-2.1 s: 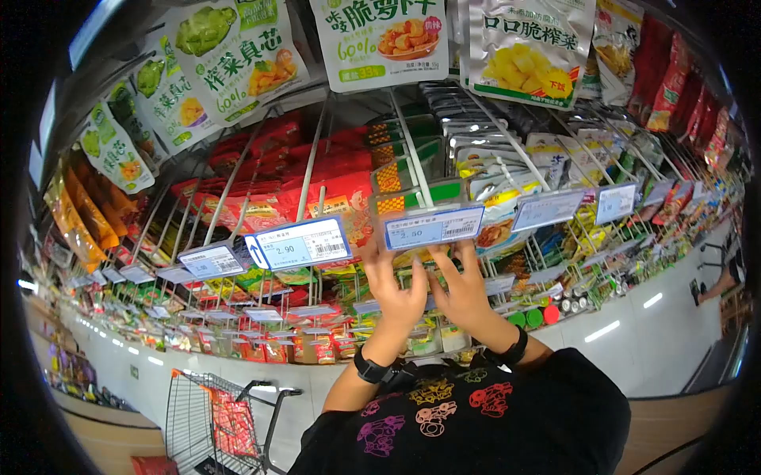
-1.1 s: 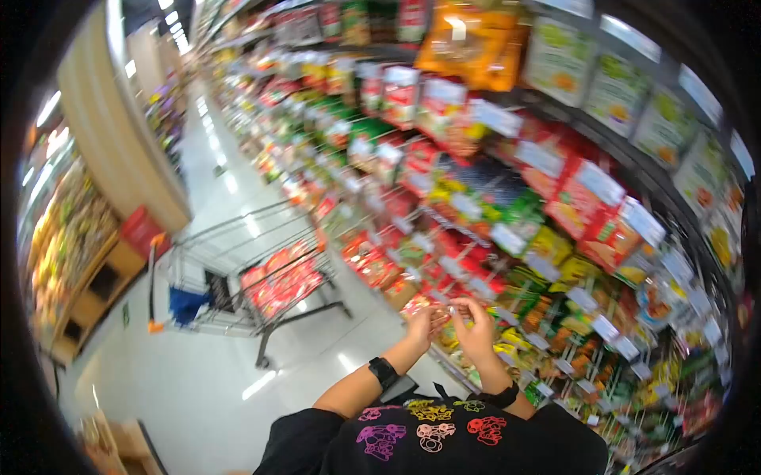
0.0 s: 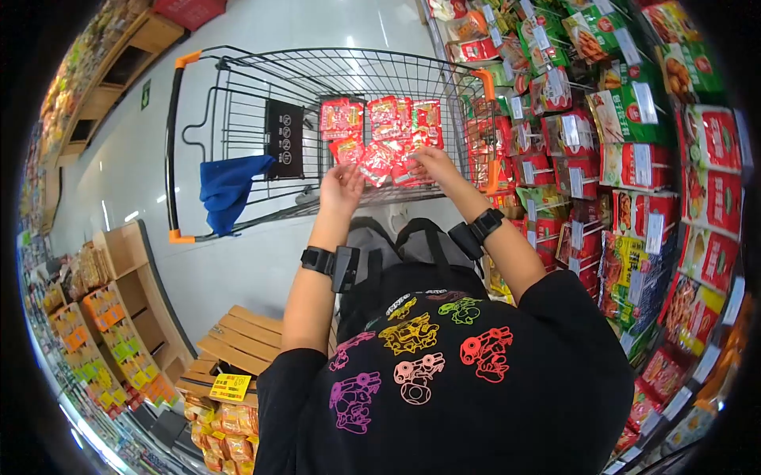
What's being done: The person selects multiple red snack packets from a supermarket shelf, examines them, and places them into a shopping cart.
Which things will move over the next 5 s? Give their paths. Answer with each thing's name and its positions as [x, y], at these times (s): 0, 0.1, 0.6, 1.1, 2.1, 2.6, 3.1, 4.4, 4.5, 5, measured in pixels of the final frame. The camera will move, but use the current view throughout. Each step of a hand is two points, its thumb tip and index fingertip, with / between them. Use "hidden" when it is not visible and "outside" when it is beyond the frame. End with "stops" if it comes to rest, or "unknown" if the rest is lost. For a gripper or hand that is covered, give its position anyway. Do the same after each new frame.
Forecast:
bunch of red snack packets: [380, 163] [380, 163] [382, 153] [383, 158] [382, 154] [395, 125] [415, 137] [269, 388] [284, 418] [471, 446]
left hand: [339, 167]/[348, 162] [334, 164]/[342, 162] [375, 170]/[374, 174] [392, 175]/[386, 179] [391, 164]/[394, 172] [373, 118]/[380, 125] [388, 138]/[384, 124] [221, 358]/[235, 330] [247, 389]/[251, 357] [440, 458]/[453, 441]
right hand: [415, 153]/[413, 158] [414, 149]/[411, 155] [419, 156]/[426, 157] [403, 155]/[415, 154] [401, 163]/[406, 164] [411, 126]/[413, 128] [442, 149]/[432, 133] [283, 404]/[259, 415] [294, 430]/[271, 442] [478, 454]/[500, 442]

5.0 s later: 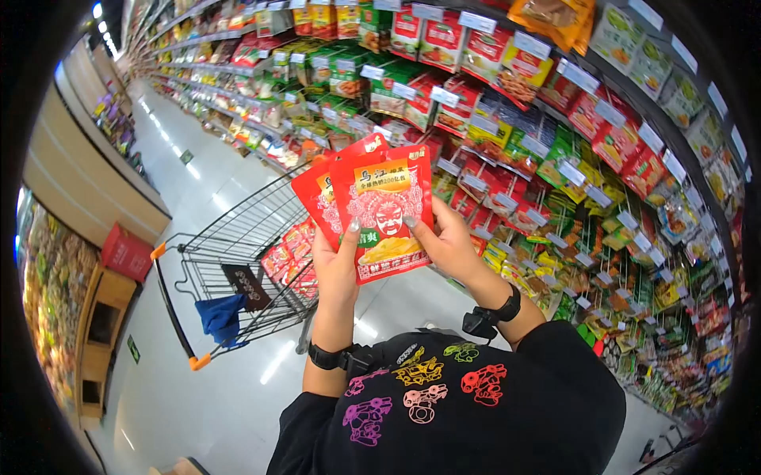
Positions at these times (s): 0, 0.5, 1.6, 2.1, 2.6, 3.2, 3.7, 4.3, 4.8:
bunch of red snack packets: [378, 211] [449, 204] [359, 193] [363, 191] [362, 191] [376, 196] [444, 208] [591, 246] [599, 256]
left hand: [354, 225]/[342, 206] [404, 211]/[379, 177] [334, 186]/[318, 170] [328, 181]/[320, 170] [309, 192]/[302, 179] [315, 188]/[332, 188] [435, 197]/[428, 183] [591, 241]/[592, 230] [600, 241]/[606, 252]
right hand: [410, 222]/[406, 199] [429, 207]/[426, 240] [397, 227]/[387, 218] [405, 217]/[395, 220] [435, 187]/[422, 190] [432, 204]/[420, 196] [476, 230]/[471, 223] [603, 276]/[600, 269] [618, 233]/[604, 224]

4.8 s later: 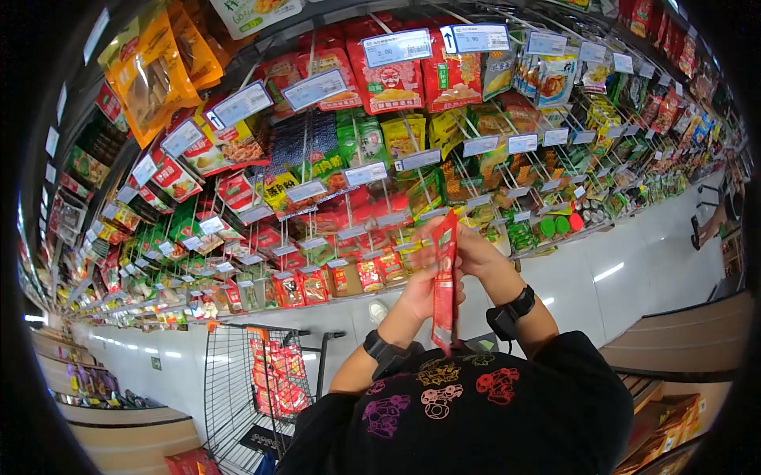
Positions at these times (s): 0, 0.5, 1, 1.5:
bunch of red snack packets: [445, 283] [367, 189] [325, 168] [311, 147]
left hand: [434, 260]/[456, 260] [328, 183]/[360, 180] [301, 185]/[335, 169] [309, 155]/[310, 151]
right hand: [451, 230]/[426, 229] [386, 152]/[393, 156] [348, 141]/[349, 137] [314, 119]/[317, 112]

